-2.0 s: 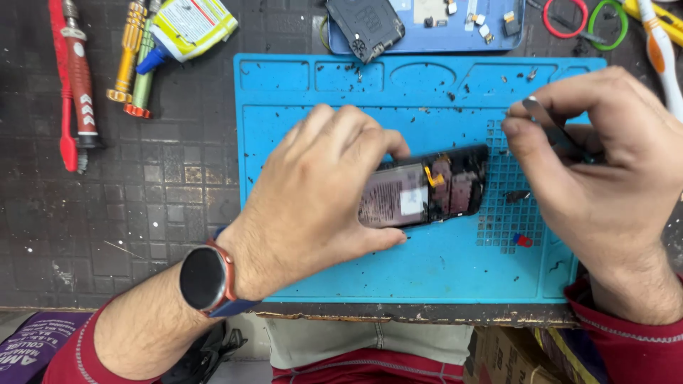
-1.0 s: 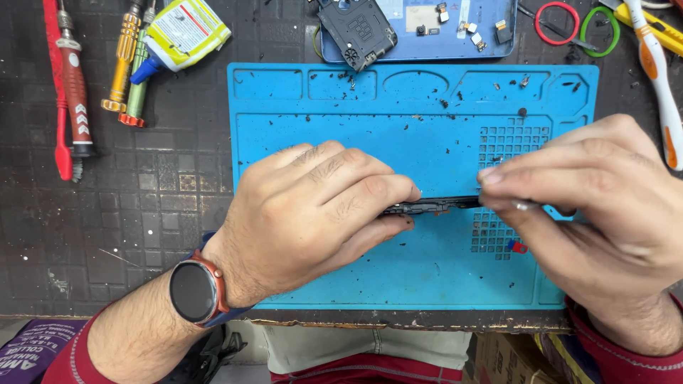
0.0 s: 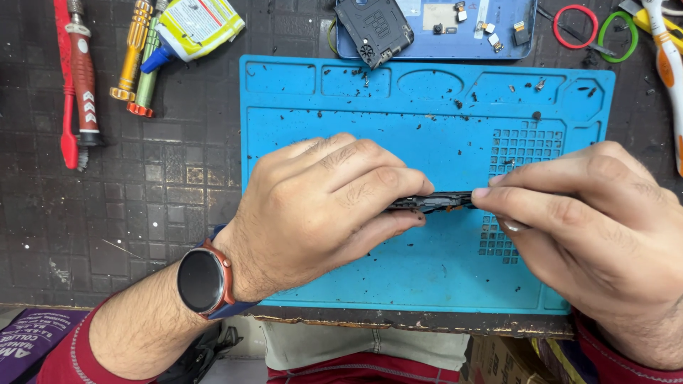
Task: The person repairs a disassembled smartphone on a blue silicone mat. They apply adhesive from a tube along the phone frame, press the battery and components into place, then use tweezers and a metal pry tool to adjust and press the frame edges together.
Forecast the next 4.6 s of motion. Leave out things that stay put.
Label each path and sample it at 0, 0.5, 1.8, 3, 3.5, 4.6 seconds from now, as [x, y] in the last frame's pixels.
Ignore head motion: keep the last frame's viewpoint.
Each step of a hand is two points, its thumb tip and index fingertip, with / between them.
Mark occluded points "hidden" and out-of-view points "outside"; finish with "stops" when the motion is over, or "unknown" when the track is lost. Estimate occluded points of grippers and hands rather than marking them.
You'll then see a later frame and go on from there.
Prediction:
metal tweezers: [519, 225] [520, 235] [664, 184] [614, 137] [610, 149] [599, 156]
left hand: [418, 223]/[415, 186] [418, 221]/[414, 185] [412, 210]/[466, 199] [414, 205]/[467, 193] [415, 204]/[468, 198] [414, 202]/[463, 196]
right hand: [502, 199]/[485, 188] [500, 214]/[481, 194] [586, 160]/[559, 163] [656, 125]/[645, 110] [587, 148]/[638, 118] [582, 147]/[602, 116]

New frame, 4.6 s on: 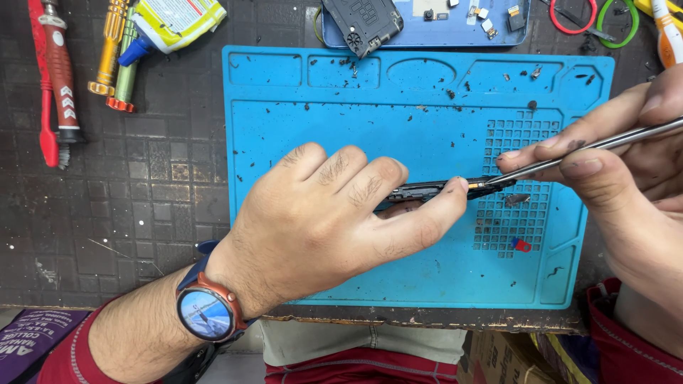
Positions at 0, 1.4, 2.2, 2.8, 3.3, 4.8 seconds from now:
metal tweezers: [598, 147] [604, 150] [586, 153] [582, 161] [585, 161] [594, 153]
left hand: [403, 199]/[453, 192] [410, 204]/[449, 199] [410, 204]/[448, 200] [401, 205]/[443, 196] [408, 207]/[456, 198] [414, 207]/[457, 197]
right hand: [581, 138]/[601, 105] [580, 146]/[616, 118] [546, 152]/[608, 124] [547, 158]/[608, 129] [543, 165]/[599, 137] [560, 152]/[630, 119]

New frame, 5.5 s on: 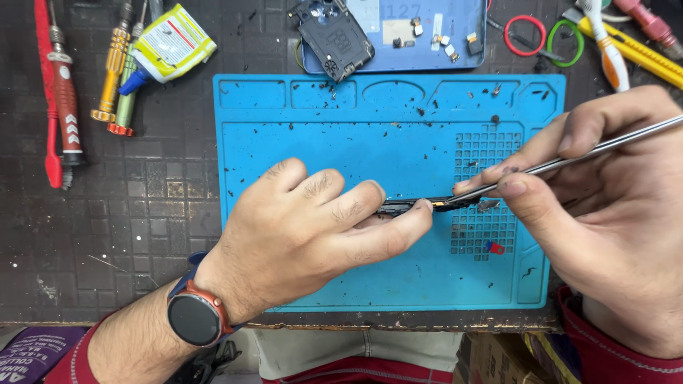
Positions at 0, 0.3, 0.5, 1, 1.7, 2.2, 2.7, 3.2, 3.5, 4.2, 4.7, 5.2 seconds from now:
metal tweezers: [568, 160] [575, 151] [578, 156] [564, 167] [580, 157] [581, 155] [584, 154] [584, 155] [585, 156] [579, 157] stops
right hand: [516, 176]/[577, 143] [514, 177]/[567, 139] [510, 174]/[565, 138] [513, 178]/[576, 140] [512, 175]/[570, 140] [511, 180]/[566, 144] [508, 182]/[566, 146] [507, 184]/[560, 146] [508, 184]/[563, 146] [508, 183]/[560, 149] stops

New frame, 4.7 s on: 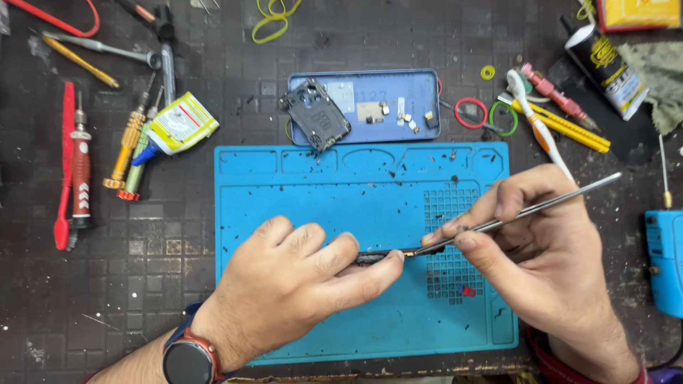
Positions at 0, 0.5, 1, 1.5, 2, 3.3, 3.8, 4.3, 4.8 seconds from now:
metal tweezers: [519, 214] [521, 214] [522, 207] [528, 212] [526, 214] [515, 218] [510, 220] stops

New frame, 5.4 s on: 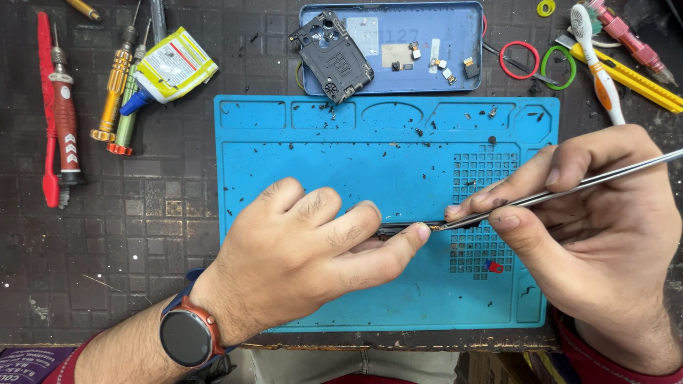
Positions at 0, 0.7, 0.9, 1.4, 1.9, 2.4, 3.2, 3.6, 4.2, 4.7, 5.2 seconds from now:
disassembled black smartphone: [394, 229] [392, 230] [390, 228] [382, 211] [367, 202] [362, 217] [360, 211] stops
metal tweezers: [563, 190] [565, 186] [567, 186] [574, 160] [572, 125] [598, 109] [592, 70] [571, 82] [521, 124] [525, 129] [462, 204]
left hand: [379, 237]/[419, 232] [377, 239]/[417, 231] [372, 237]/[412, 228] [371, 226]/[405, 209] [363, 257]/[387, 170] [364, 270]/[375, 188] [363, 266]/[374, 185] [363, 265]/[375, 184] [364, 263]/[374, 180] [364, 267]/[373, 179] [361, 194]/[361, 172]
right hand: [505, 204]/[559, 180] [502, 203]/[555, 174] [502, 202]/[555, 172] [512, 174]/[560, 146] [524, 129]/[560, 105] [542, 111]/[586, 91] [592, 62]/[558, 55] [563, 77]/[548, 65] [498, 126]/[508, 112] [496, 127]/[509, 121] [447, 207]/[474, 203]

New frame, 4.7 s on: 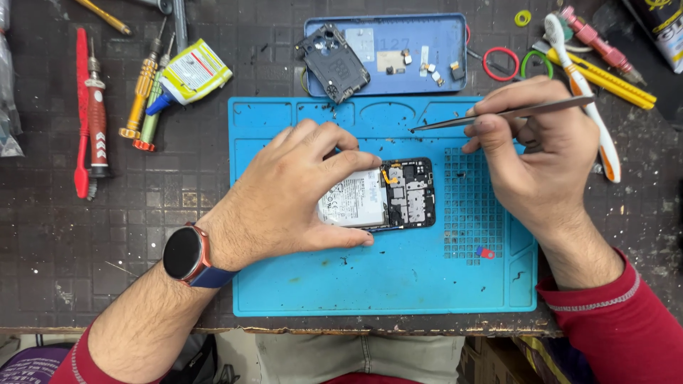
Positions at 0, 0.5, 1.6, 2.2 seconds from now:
metal tweezers: [504, 114] [449, 181] [517, 109] [571, 79]
left hand: [363, 243]/[371, 163] [359, 174]/[359, 154] [218, 71]/[199, 75] [271, 104]/[252, 57]
right hand: [479, 114]/[490, 108] [437, 186]/[459, 179] [505, 106]/[540, 100] [575, 85]/[592, 80]

